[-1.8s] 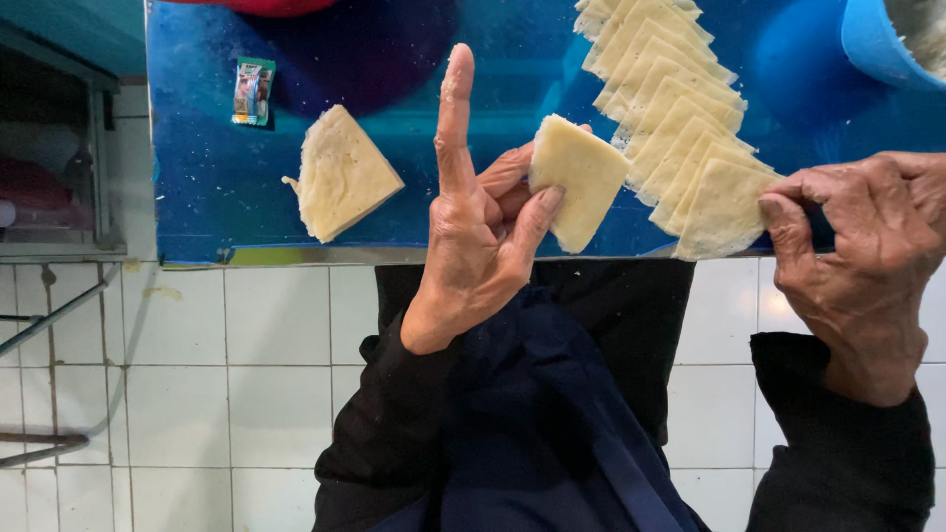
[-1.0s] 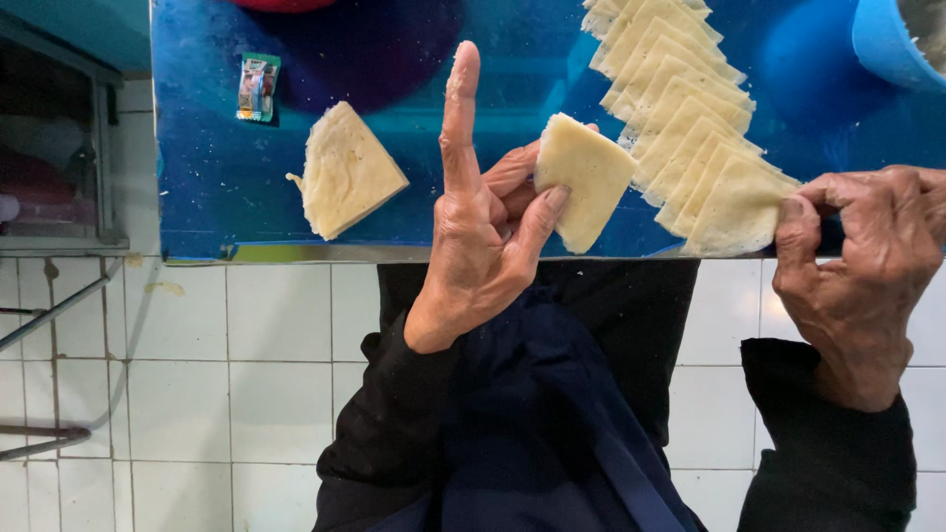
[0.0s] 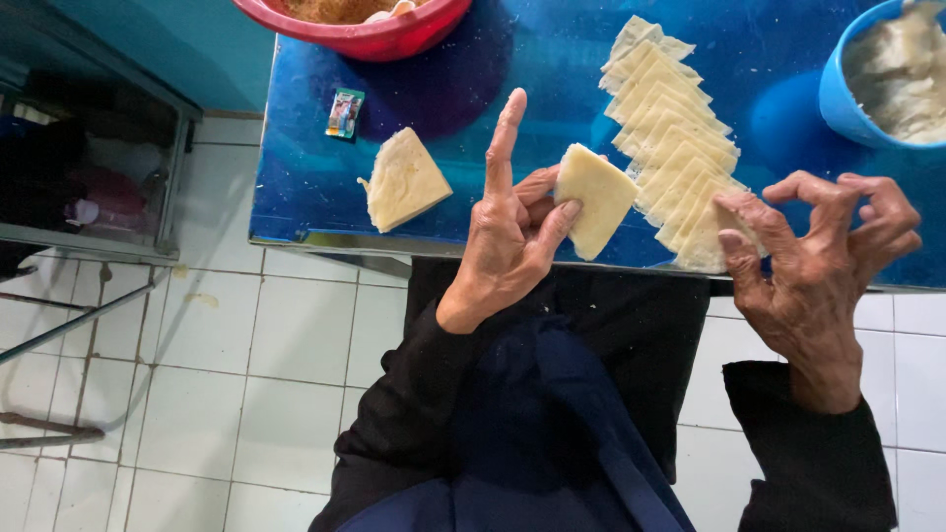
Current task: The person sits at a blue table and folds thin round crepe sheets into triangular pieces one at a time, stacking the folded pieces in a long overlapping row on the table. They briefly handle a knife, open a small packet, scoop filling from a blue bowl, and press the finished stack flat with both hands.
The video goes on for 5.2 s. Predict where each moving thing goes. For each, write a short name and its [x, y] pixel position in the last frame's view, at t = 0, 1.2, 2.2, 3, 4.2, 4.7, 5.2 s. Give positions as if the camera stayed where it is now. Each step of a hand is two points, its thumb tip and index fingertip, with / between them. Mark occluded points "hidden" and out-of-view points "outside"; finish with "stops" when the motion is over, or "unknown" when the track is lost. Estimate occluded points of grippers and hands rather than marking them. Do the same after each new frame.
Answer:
small stack of folded crepes: [596, 198] [414, 154] [406, 163] stops
small green packet: [344, 114] [344, 114] [352, 102] [446, 270] hidden hidden [569, 338]
left hand: [575, 205]/[510, 101] [389, 141]/[311, 46] [349, 118]/[320, 86] [431, 288]/[412, 269] [557, 344]/[566, 320] [564, 347]/[567, 326] [559, 346]/[556, 314]
right hand: [723, 237]/[736, 211] [750, 230]/[759, 195] [796, 235]/[785, 217] [791, 276]/[789, 250] [582, 334]/[581, 332] [590, 336]/[583, 337] [592, 354]/[588, 340]

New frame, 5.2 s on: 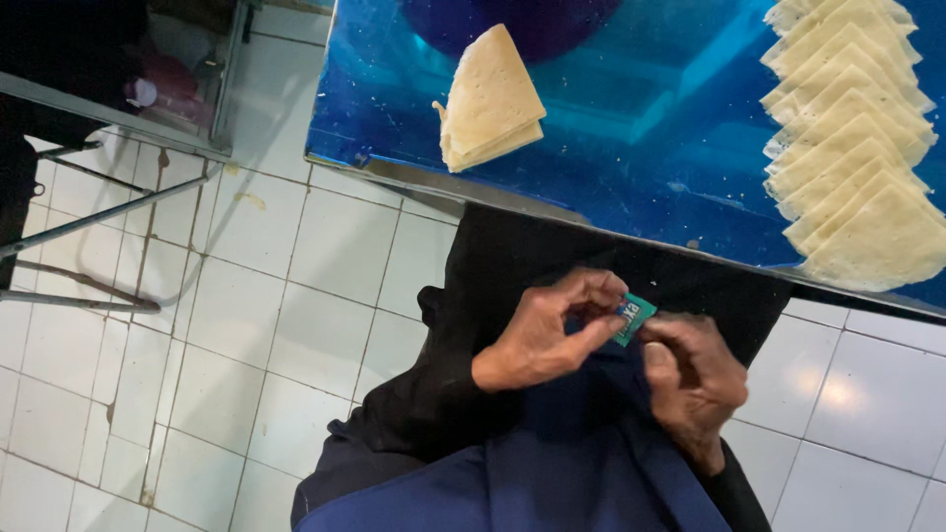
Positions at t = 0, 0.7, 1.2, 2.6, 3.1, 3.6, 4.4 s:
small green packet: [631, 318] hidden hidden [641, 342] [695, 105] [696, 154] [701, 187]
left hand: [616, 323]/[619, 288] [626, 351]/[644, 334] [619, 365]/[647, 346] [623, 333]/[638, 321] [673, 111]/[689, 87] [695, 146]/[694, 120] [689, 170]/[694, 135]
right hand: [652, 339]/[651, 324] [657, 343]/[662, 337] [660, 357]/[652, 360] [653, 346]/[649, 345] outside outside [738, 304]/[721, 248]

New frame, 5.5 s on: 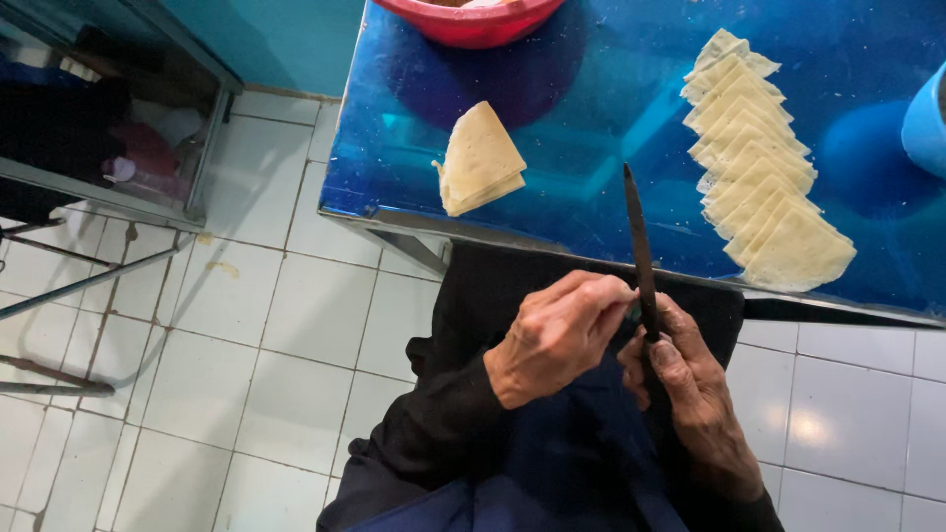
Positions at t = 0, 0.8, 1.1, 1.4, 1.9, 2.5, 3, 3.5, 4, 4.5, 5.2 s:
small green packet: [633, 310] [638, 305] [642, 321] [636, 303] [636, 308] [636, 315] [631, 312] [627, 309] [615, 174] [608, 174] [639, 288]
black-handled knife: [650, 325] [663, 328] [664, 337] [656, 349] [651, 353] [651, 360] [648, 354] [647, 336] outside [643, 24] [643, 24]
left hand: [628, 300]/[625, 288] [637, 325]/[638, 288] [630, 317]/[636, 303] [621, 308]/[626, 290] [620, 315]/[629, 300] [619, 323]/[628, 301] [620, 333]/[629, 305] [604, 302]/[612, 292] [604, 171]/[601, 158] [597, 177]/[596, 157] [645, 332]/[672, 302]
right hand: [661, 342]/[641, 292] [671, 343]/[655, 325] [669, 354]/[658, 309] [668, 368]/[660, 299] [662, 369]/[645, 303] [662, 368]/[638, 311] [663, 360]/[642, 323] [674, 329]/[647, 304] outside [672, 25]/[669, 25] [670, 321]/[677, 313]

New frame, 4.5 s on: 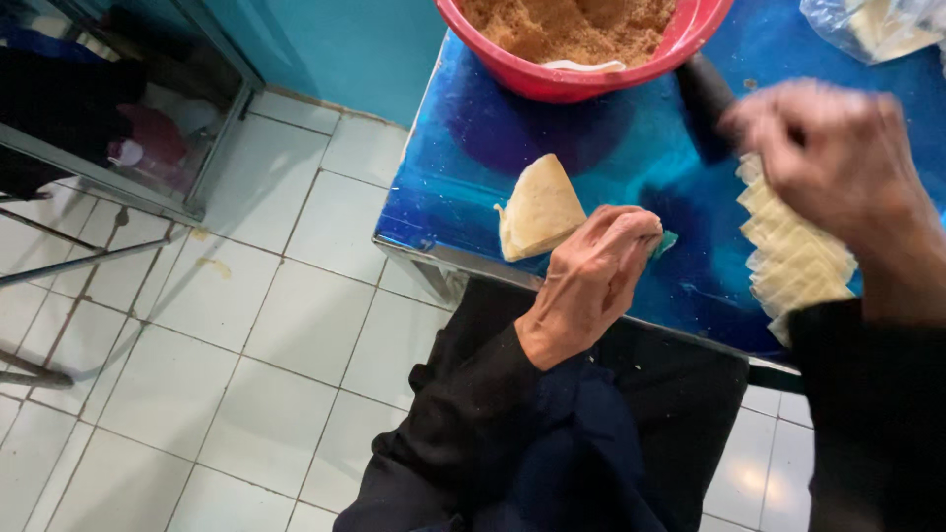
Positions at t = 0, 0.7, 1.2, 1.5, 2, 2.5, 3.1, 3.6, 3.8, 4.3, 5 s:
small green packet: [664, 242] [675, 353] [682, 414] [639, 412] [615, 384] [637, 406] [629, 414] [613, 383] [616, 389] [572, 374] [560, 360]
left hand: [651, 243]/[655, 225] [677, 398]/[712, 374] [656, 414]/[685, 400] [633, 390]/[634, 383] [606, 371]/[610, 364] [628, 398]/[638, 389] [624, 404]/[632, 397] [603, 366]/[614, 360] [604, 375]/[619, 370] [565, 379]/[574, 361] [550, 357]/[555, 337]
right hand: [735, 113]/[729, 111] [699, 389]/[709, 381] [683, 410]/[676, 423] [655, 411]/[656, 416] [648, 409]/[641, 403] [643, 408]/[644, 401] [633, 417]/[637, 420] [600, 446]/[603, 445] [597, 444]/[605, 437] [590, 413]/[598, 413] [586, 364]/[584, 349]

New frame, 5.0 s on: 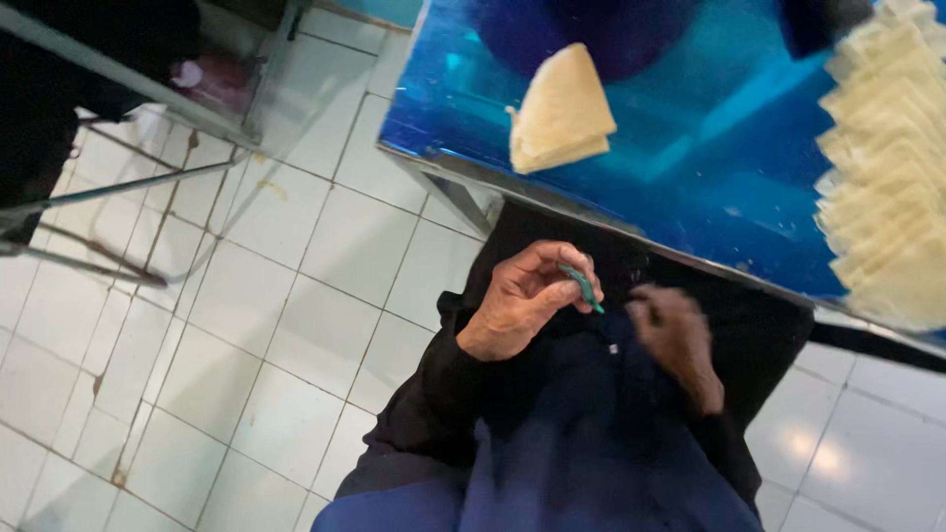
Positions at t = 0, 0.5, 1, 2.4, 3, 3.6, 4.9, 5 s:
small green packet: [582, 287] [478, 29] [484, 40] [445, 72] outside stops
left hand: [574, 284]/[582, 263] [479, 35]/[474, 16] [480, 40]/[477, 2] [441, 69]/[428, 41] outside [539, 107]/[523, 52] outside outside
right hand: [623, 301]/[624, 286] [610, 285]/[608, 268] [611, 287]/[607, 275] [618, 287]/[613, 276] [618, 289]/[612, 281] [668, 321]/[664, 311] outside outside

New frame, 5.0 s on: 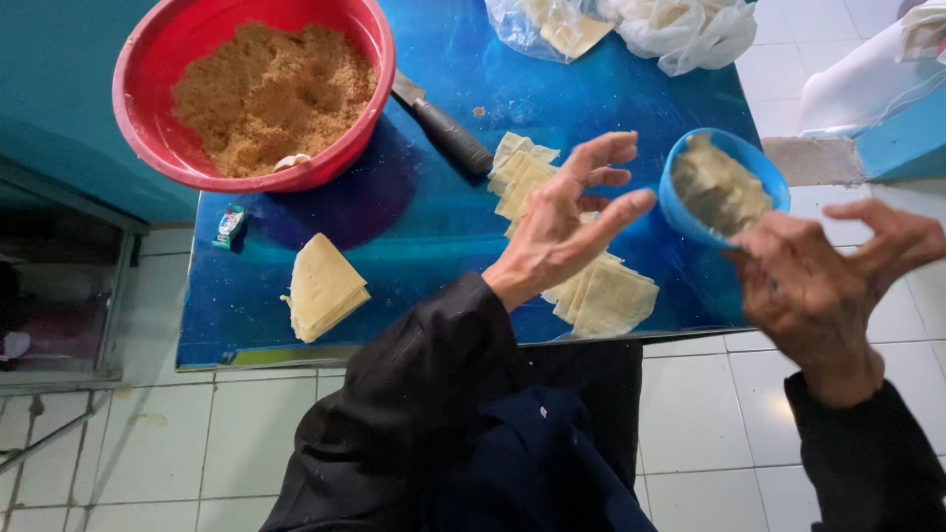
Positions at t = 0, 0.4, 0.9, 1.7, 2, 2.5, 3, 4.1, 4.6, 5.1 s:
blue bowl of paste: [724, 188] [689, 295] [680, 320] [715, 237] [731, 247] [728, 278] [712, 198] [707, 161] stops
left hand: [641, 203]/[629, 140] [637, 276]/[646, 224] [687, 349]/[653, 240] [716, 245]/[688, 163] [734, 248]/[712, 171] [743, 275]/[727, 207] [703, 156]/[685, 132] [581, 343]/[588, 308] [577, 356]/[585, 321] [580, 353]/[587, 323]
right hand: [739, 249]/[759, 246] [722, 377]/[725, 368] [701, 387]/[702, 335] [751, 361]/[779, 336] [732, 338]/[749, 306] [718, 339]/[717, 311] [729, 344]/[749, 312] [608, 289]/[612, 268] [581, 247]/[601, 229] [571, 182]/[581, 165]

